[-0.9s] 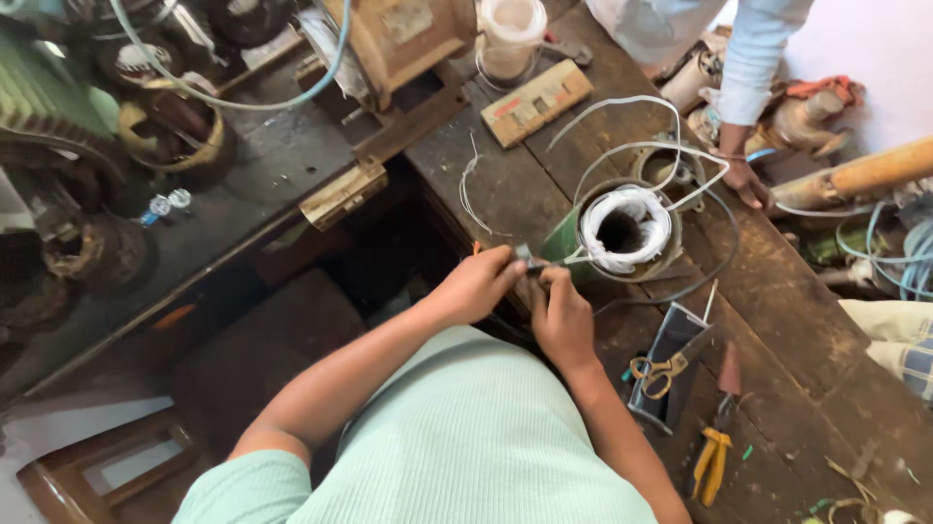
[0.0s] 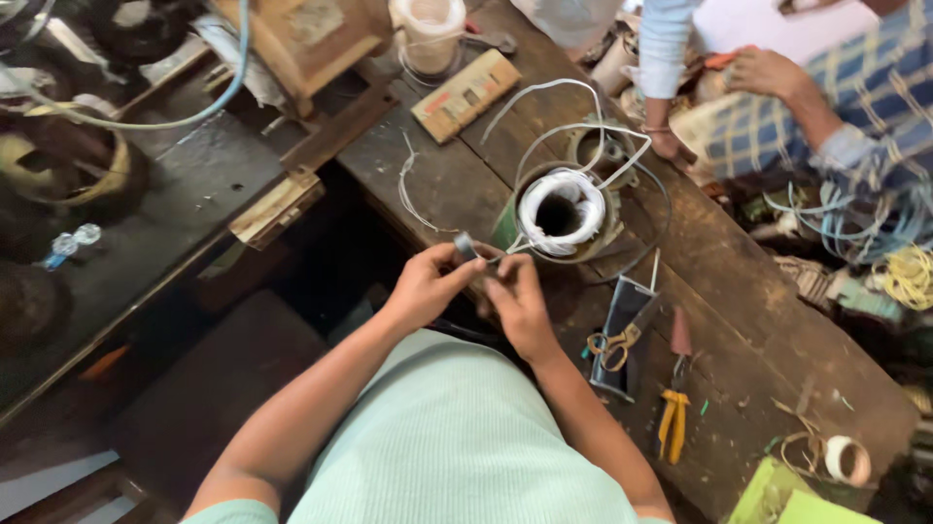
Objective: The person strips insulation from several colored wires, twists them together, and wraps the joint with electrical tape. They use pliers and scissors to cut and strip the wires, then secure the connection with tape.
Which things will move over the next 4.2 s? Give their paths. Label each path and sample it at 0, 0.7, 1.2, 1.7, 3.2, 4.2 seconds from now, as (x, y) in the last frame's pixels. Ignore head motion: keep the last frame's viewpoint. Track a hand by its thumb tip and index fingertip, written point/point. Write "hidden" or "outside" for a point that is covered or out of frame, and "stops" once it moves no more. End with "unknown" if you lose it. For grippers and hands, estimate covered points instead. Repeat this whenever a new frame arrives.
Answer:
roll of grey electrical tape: (465, 246) (476, 248) (479, 253) (467, 242) (480, 264) (473, 236)
black cable with spliced wires: (488, 262) (485, 263) (459, 255) (481, 259) (468, 252) (479, 247)
left hand: (480, 265)/(478, 264) (472, 252)/(459, 260) (462, 265)/(464, 252) (469, 258)/(455, 263) (467, 250)/(454, 243) (474, 254)/(457, 243)
right hand: (491, 281)/(504, 276) (498, 281)/(512, 278) (513, 262)/(521, 253) (488, 284)/(501, 280) (495, 264)/(494, 263) (495, 262)/(490, 241)

